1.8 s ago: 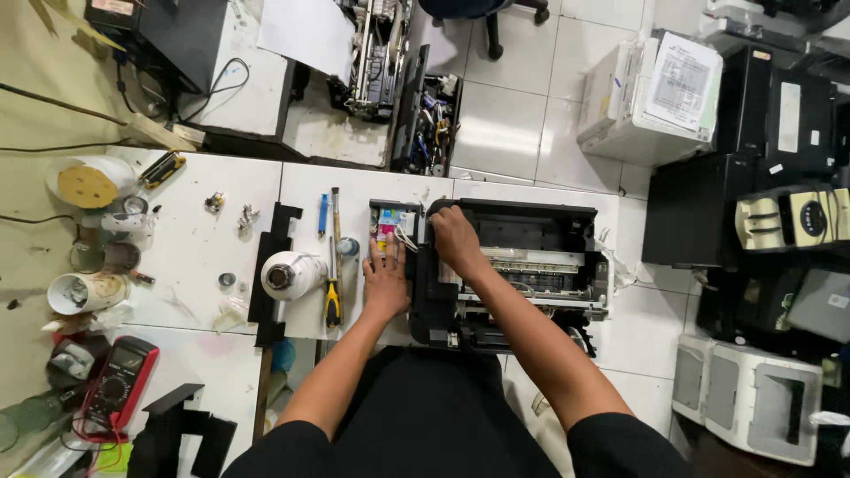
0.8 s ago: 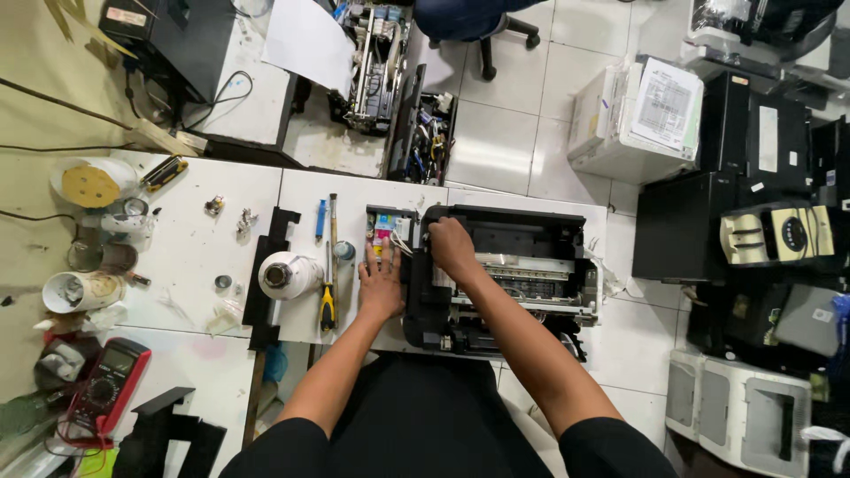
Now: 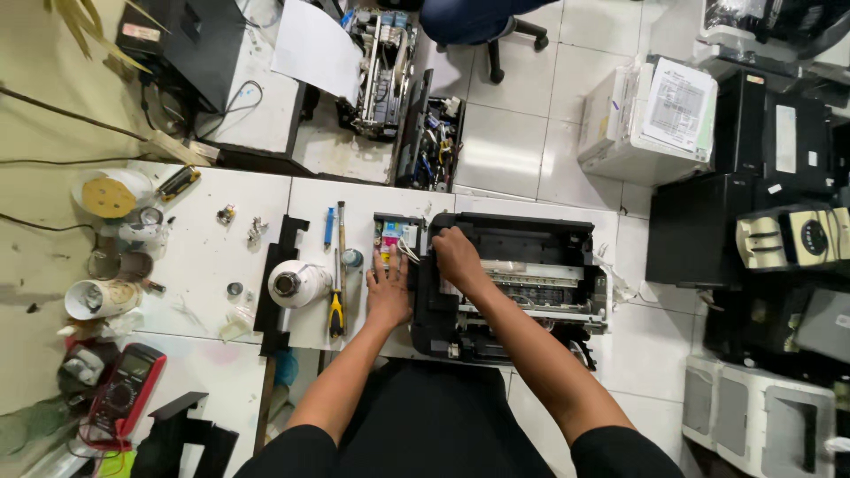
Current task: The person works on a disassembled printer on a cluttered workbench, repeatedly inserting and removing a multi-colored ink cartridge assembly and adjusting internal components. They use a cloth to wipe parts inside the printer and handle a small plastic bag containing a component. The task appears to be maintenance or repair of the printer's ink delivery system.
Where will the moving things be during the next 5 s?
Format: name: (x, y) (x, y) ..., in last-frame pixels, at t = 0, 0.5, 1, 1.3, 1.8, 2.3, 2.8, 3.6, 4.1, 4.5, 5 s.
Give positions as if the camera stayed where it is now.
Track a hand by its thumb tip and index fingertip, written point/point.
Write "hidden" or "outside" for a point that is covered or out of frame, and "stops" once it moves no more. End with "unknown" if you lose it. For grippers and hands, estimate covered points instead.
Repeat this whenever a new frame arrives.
right hand: (440, 247)/(442, 253) (446, 253)/(446, 256) (453, 260)/(453, 260) (435, 258)/(435, 257) (442, 256)/(441, 256) (444, 256)/(446, 256) (443, 251)/(448, 259) (440, 255)/(446, 260) (442, 259)/(444, 261) (467, 237)/(466, 224) (445, 249)/(441, 246)

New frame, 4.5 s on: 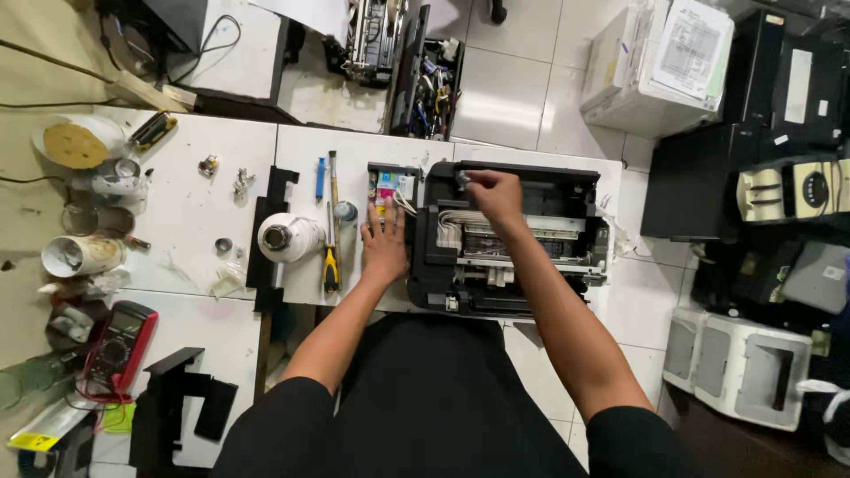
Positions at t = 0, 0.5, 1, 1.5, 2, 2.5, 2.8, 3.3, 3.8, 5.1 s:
right hand: (465, 187)/(464, 174) (441, 201)/(436, 198) (435, 207)/(437, 214) (431, 220)/(434, 223) (428, 244)/(429, 240) (426, 238)/(425, 235) (431, 257)/(426, 250) (427, 256)/(421, 251) (427, 260)/(424, 258) (475, 185)/(474, 175)

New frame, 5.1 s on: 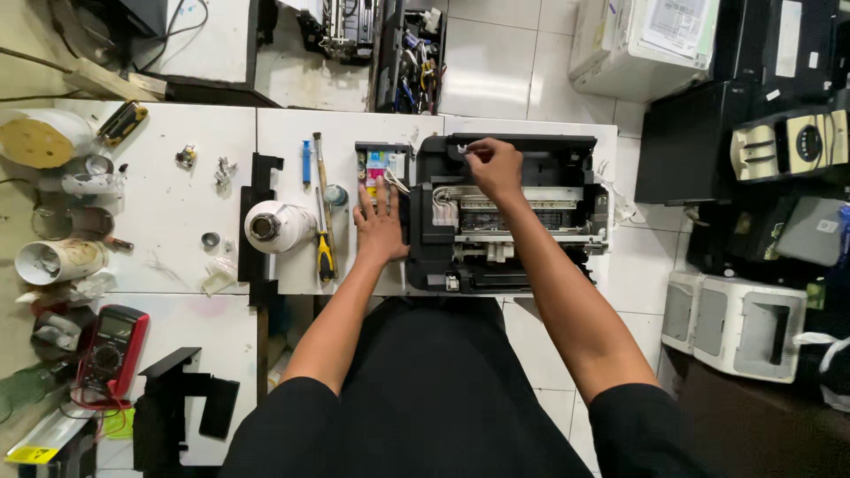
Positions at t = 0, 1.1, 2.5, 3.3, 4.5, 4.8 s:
small ink-stained tissue wad: (464, 150) hidden (440, 170) (442, 167) hidden hidden
right hand: (468, 158)/(465, 148) (448, 191)/(448, 189) (436, 201)/(437, 203) (459, 162)/(453, 153) (438, 161)/(435, 163) (430, 176)/(428, 179)

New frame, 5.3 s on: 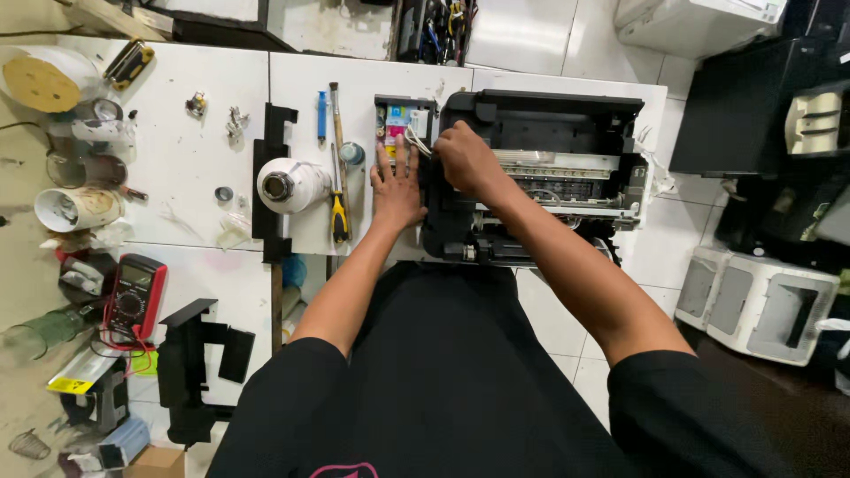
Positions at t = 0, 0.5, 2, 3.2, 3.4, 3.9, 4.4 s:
small ink-stained tissue wad: hidden hidden hidden hidden hidden (667, 210) (685, 150)
left hand: (424, 213)/(414, 148) (412, 184)/(414, 145) (421, 212)/(411, 147) (446, 174)/(411, 147) stops
right hand: (441, 154)/(440, 157) (426, 222)/(425, 216) (425, 252)/(424, 253) (462, 203)/(459, 203) (454, 219)/(451, 217) (681, 213)/(678, 203) (683, 156)/(692, 145)

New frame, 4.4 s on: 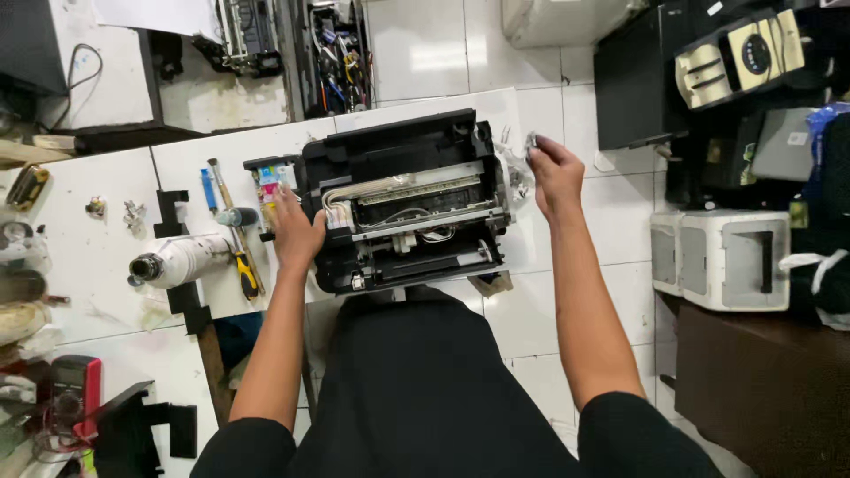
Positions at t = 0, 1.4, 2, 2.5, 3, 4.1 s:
small ink-stained tissue wad: (531, 142) (491, 113) (479, 137) (498, 105) (485, 125) (485, 112)
left hand: (324, 213)/(283, 187) (337, 197)/(314, 177) stops
right hand: (529, 148)/(537, 136) (489, 119)/(493, 104) (478, 140)/(478, 131) (499, 105)/(501, 99) (494, 121)/(491, 115) (523, 110)/(518, 95)

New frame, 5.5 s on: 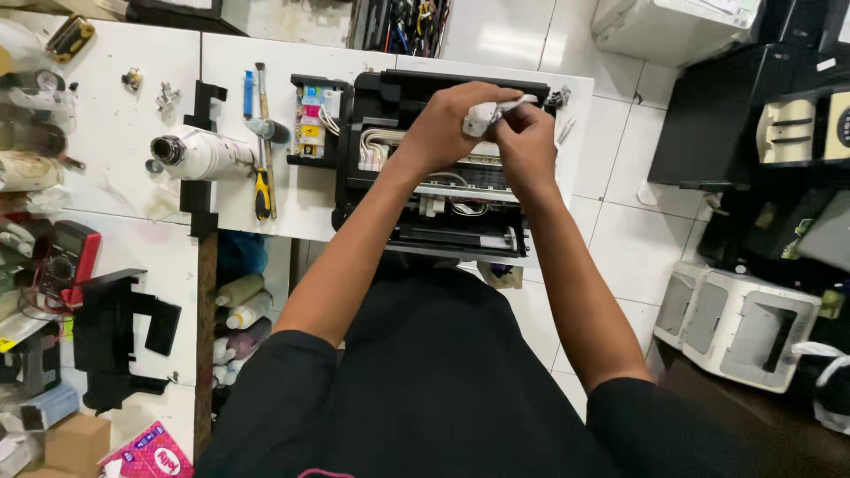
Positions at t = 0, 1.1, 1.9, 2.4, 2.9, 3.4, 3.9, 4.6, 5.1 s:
crumpled white tissue: (486, 116) (408, 114) (301, 190) (381, 123) (477, 139) (521, 137) (503, 137) (476, 134) (470, 147)
small dropper bottle of blue liquid: (268, 130) (268, 130) (264, 92) (452, 149) (532, 172) (536, 176) (535, 175) (526, 195) (494, 186)
left hand: (489, 123)/(519, 95) (421, 125)/(427, 106) (307, 174)/(313, 172) (405, 158)/(390, 71) (490, 150)/(498, 113) (525, 153)/(517, 133) (508, 145)/(503, 111) (482, 145)/(482, 114) (464, 156)/(471, 139)
right hand: (492, 118)/(495, 126) (425, 124)/(422, 112) (262, 87)/(261, 70) (408, 144)/(408, 103) (490, 145)/(496, 113) (539, 130)/(530, 117) (545, 105)/(549, 107) (485, 162)/(500, 127) (486, 136)/(482, 129)

